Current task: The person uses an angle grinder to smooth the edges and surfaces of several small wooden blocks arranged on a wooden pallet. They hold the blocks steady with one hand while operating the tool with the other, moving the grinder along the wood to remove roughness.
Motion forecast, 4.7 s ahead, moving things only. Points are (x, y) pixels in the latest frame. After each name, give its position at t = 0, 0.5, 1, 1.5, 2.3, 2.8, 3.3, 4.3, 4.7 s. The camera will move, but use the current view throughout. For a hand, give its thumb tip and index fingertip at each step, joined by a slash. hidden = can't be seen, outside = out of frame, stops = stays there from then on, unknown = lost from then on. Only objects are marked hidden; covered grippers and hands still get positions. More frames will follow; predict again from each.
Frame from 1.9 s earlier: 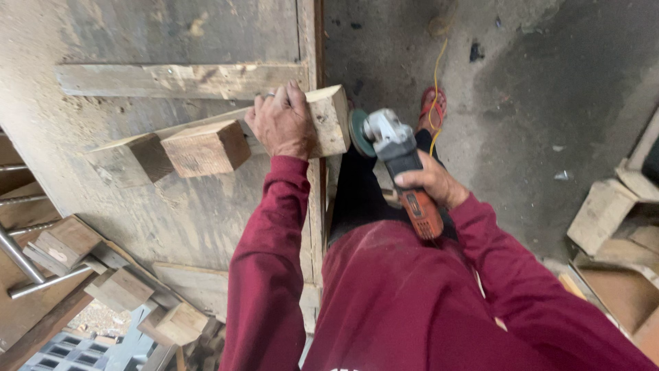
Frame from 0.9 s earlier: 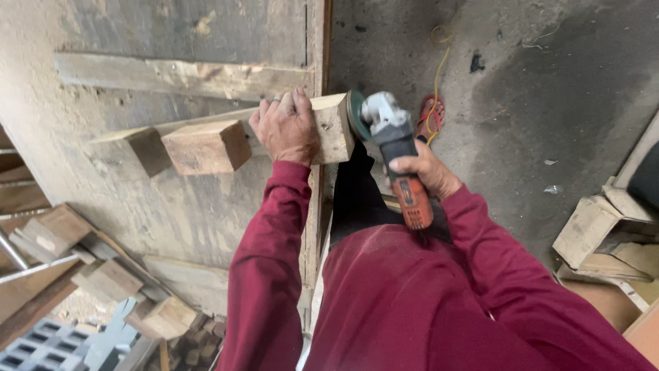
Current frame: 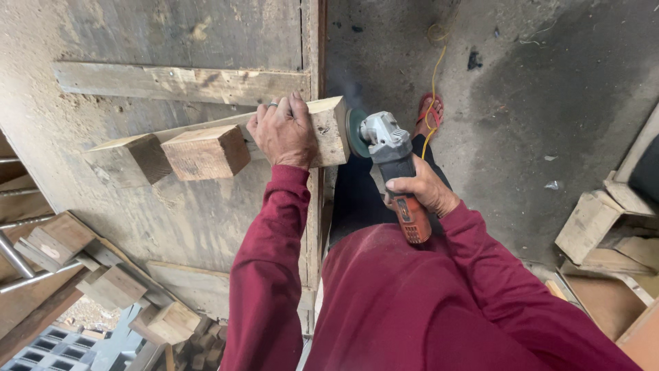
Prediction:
angle grinder: (396, 171) (400, 173) (415, 164) (407, 197) (371, 198) (360, 202) (361, 198) (307, 187) (302, 193)
left hand: (296, 94)/(296, 104) (295, 94)/(296, 105) (270, 90)/(275, 94) (411, 230)/(409, 199) (378, 209)/(385, 188) (362, 210)/(370, 188) (360, 217)/(370, 197) (306, 199)/(313, 179) (296, 200)/(303, 178)
right hand: (392, 183)/(384, 164) (394, 185)/(387, 162) (405, 177)/(403, 151) (403, 229)/(419, 177) (389, 252)/(402, 173) (377, 253)/(386, 178) (384, 253)/(393, 179) (328, 236)/(335, 167) (328, 238)/(330, 167)

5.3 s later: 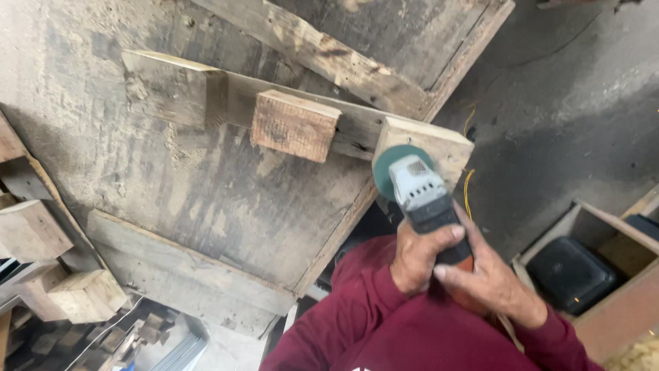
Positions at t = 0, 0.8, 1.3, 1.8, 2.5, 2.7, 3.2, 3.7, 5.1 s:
angle grinder: (431, 214) (477, 210) (543, 170) (550, 103) (465, 54) (459, 49) (451, 54) (430, 47) (432, 45)
left hand: (454, 218)/(450, 192) (514, 256)/(509, 230) (603, 336)/(560, 238) (541, 283)/(548, 260) (503, 132)/(456, 99) (493, 45)/(483, 47) (468, 23)/(459, 27) (427, 20)/(420, 21) (430, 19)/(419, 20)
right hand: (437, 264)/(450, 195) (482, 282)/(506, 217) (558, 272)/(577, 212) (564, 228)/(564, 172) (464, 104)/(463, 47) (463, 70)/(462, 27) (466, 71)/(442, 24) (422, 71)/(393, 19) (413, 75)/(390, 25)

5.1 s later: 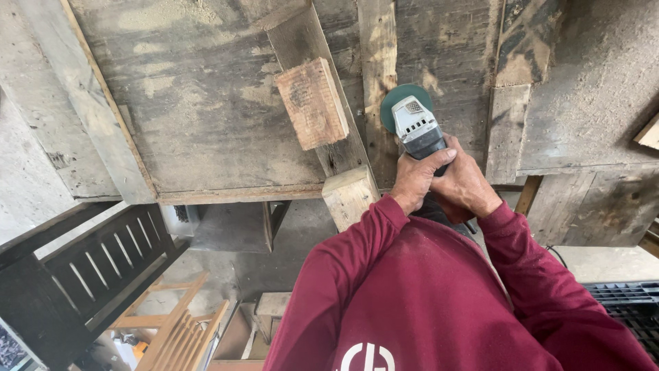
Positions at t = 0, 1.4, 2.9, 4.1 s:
angle grinder: (426, 147) (444, 103) stops
pallet plank with reddish middle block: (312, 103) (247, 81) outside outside
left hand: (450, 153)/(444, 142) (246, 125)/(175, 76) outside (152, 31)/outside
right hand: (413, 173)/(433, 129) (270, 203)/(277, 156) outside outside

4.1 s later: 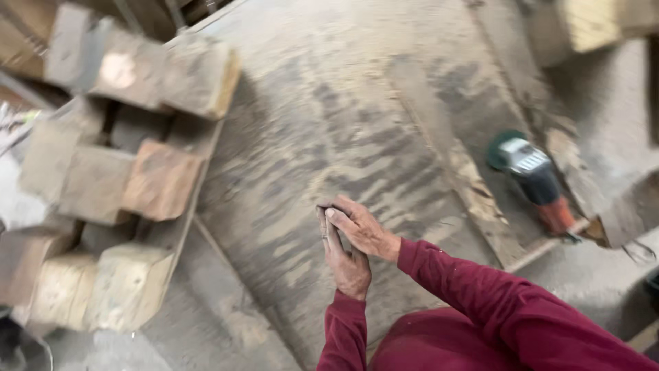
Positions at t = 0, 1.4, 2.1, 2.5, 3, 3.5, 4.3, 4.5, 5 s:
pallet plank with three pale blocks: hidden outside (419, 117) (381, 190) (378, 233) (373, 237) (359, 226) (359, 230) (361, 235)
left hand: (354, 231)/(329, 208) outside (446, 164)/(429, 150) (391, 248)/(374, 228) (387, 304)/(351, 280) (389, 300)/(370, 283) (360, 283)/(349, 268) (367, 263)/(317, 236) (355, 254)/(318, 252)
right hand: (329, 211)/(317, 203) outside (491, 206)/(490, 154) (422, 294)/(416, 249) (415, 250)/(406, 231) (376, 217)/(406, 167) (335, 251)/(335, 227) (335, 241)/(332, 222) (375, 259)/(345, 214)

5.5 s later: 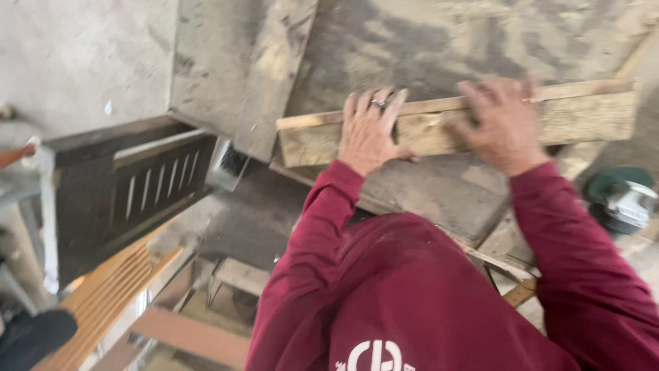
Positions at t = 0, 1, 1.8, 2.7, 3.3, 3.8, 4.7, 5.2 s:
angle grinder: (620, 206) (620, 206) (620, 206) (617, 230) (615, 238) (522, 239) (515, 239) (497, 203)
pallet plank with three pale blocks: (438, 124) (424, 140) (406, 130) (418, 138) (417, 140) (417, 140) (417, 140) (410, 138)
left hand: (420, 159)/(399, 91) (361, 138)/(360, 117) (534, 161)/(560, 93) (549, 198)/(564, 176) (560, 281)/(572, 250) (436, 258)/(445, 238) (387, 93)/(394, 102) (443, 296)/(458, 268)
right hand: (447, 121)/(463, 82) (475, 125)/(471, 112) (550, 110)/(564, 100) (584, 243)/(654, 245) (591, 259)/(583, 246) (487, 259)/(486, 239) (480, 266)/(480, 248) (471, 245)/(472, 228)

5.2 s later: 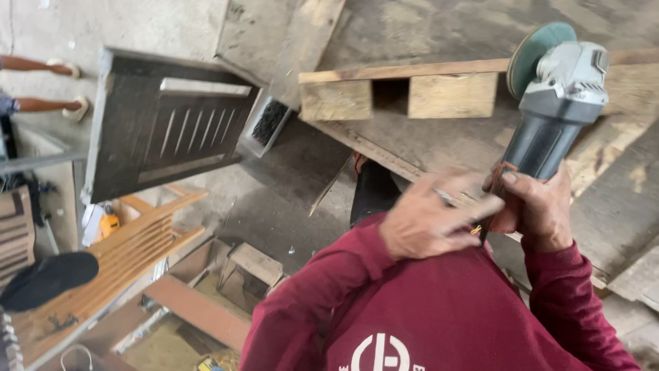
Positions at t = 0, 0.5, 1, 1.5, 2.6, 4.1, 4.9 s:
angle grinder: (541, 139) (413, 94) (366, 109) (314, 122) (343, 131) (361, 122) (362, 120)
left hand: (471, 242)/(492, 203) (383, 190)/(394, 169) (338, 199)/(328, 153) (329, 132)/(335, 128) (362, 141)/(368, 135) (382, 134)/(386, 130) (380, 133)/(385, 128)
right hand: (509, 176)/(510, 165) (383, 124)/(400, 113) (341, 143)/(369, 122) (306, 165)/(339, 117) (336, 177)/(367, 127) (351, 167)/(387, 118) (350, 166)/(391, 119)

